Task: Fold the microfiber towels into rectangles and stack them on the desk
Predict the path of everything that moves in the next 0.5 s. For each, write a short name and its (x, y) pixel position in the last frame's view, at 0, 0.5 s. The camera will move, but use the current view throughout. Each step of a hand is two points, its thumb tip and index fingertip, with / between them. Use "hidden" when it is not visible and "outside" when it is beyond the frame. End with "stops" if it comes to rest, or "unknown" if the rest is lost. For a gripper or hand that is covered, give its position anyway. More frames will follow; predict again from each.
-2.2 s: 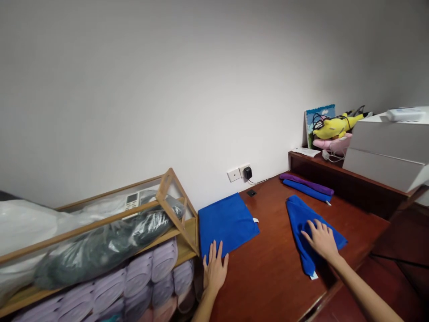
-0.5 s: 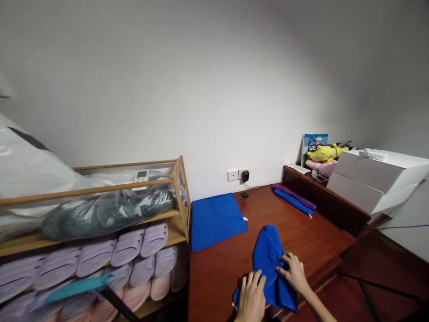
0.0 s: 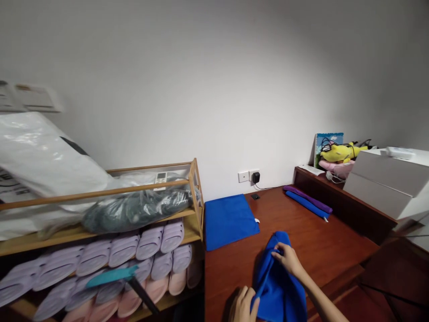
blue microfiber towel: (279, 282) (257, 280)
left hand: (256, 298)/(257, 297) (222, 310)/(226, 292)
right hand: (273, 252)/(273, 253) (255, 283)/(252, 264)

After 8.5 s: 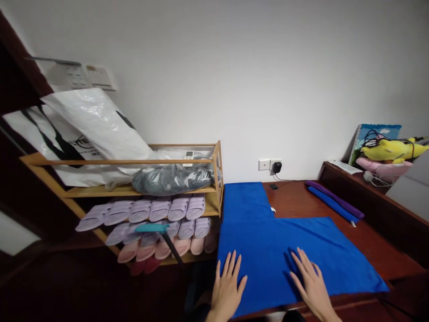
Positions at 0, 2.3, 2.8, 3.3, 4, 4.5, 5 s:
blue microfiber towel: (290, 260) (297, 260) (293, 253) (275, 254) (270, 232) (271, 260) (268, 295)
right hand: (297, 277)/(296, 256) (350, 270)/(345, 267) (370, 228)/(363, 214) (325, 219)/(319, 205) (337, 214)/(328, 204) (346, 224)/(341, 218) unknown

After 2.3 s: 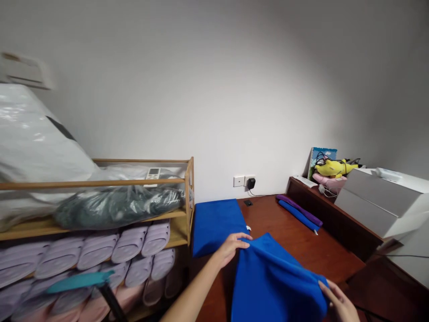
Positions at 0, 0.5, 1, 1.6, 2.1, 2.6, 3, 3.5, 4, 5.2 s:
blue microfiber towel: (275, 282) (273, 276) (255, 282) (250, 258) (252, 291) outside outside (232, 315) (230, 293) (226, 272)
left hand: (250, 246)/(252, 238) (227, 220)/(228, 220) (202, 221)/(200, 216) (198, 221)/(197, 222) (191, 239)/(185, 250) outside outside (191, 268)/(179, 278) (199, 252)/(194, 261) (214, 253)/(212, 240)
right hand: (320, 281)/(315, 278) (330, 238)/(324, 225) (297, 234)/(291, 221) (306, 229)/(298, 219) (314, 237)/(309, 231) unknown

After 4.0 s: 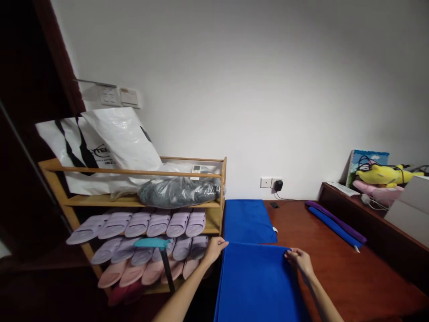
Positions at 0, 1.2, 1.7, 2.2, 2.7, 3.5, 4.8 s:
blue microfiber towel: (258, 283) (253, 264) (257, 275) (260, 287) (263, 292) (269, 303) (271, 286)
blue microfiber towel: (249, 221) (248, 214) (252, 224) (253, 230) (256, 232) (259, 244) (259, 244)
left hand: (231, 239)/(226, 247) (243, 244)/(241, 232) (246, 259)/(245, 244) (249, 269)/(245, 252) (249, 272)/(247, 253) (236, 276)/(234, 273) (229, 231)/(225, 235)

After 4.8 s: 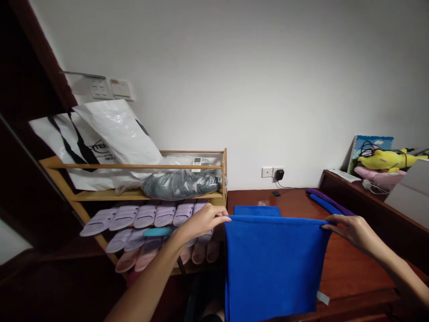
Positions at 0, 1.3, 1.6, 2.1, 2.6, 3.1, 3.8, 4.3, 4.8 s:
blue microfiber towel: (273, 266) (265, 237) (264, 238) (264, 242) (269, 249) (264, 246) (265, 245) (264, 244) (258, 213)
left hand: (232, 219)/(228, 222) (240, 194)/(239, 199) (239, 200)/(238, 201) (254, 223)/(251, 215) (254, 233)/(253, 222) (254, 228)/(248, 217) (256, 260)/(255, 241) (256, 271)/(255, 249) (256, 231)/(254, 218)
right hand: (323, 226)/(324, 225) (291, 198)/(292, 200) (284, 203)/(284, 202) (266, 223)/(270, 215) (258, 229)/(257, 222) (268, 226)/(271, 216) (267, 253)/(269, 235) (271, 270)/(277, 249) (262, 227)/(269, 218)

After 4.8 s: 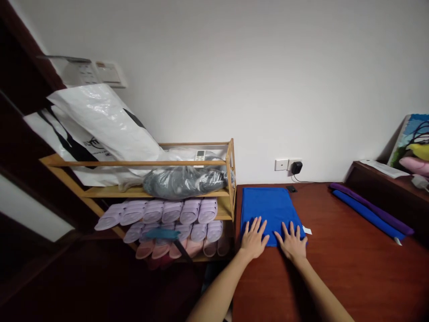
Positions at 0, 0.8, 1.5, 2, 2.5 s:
blue microfiber towel: (270, 214) (265, 206) (267, 205) (267, 203) hidden
left hand: (267, 236)/(265, 220) (262, 228)/(260, 216) stops
right hand: (275, 230)/(283, 219) (285, 226)/(287, 216) (377, 229)/(387, 226) (375, 228)/(378, 229) (368, 234)/(374, 239)

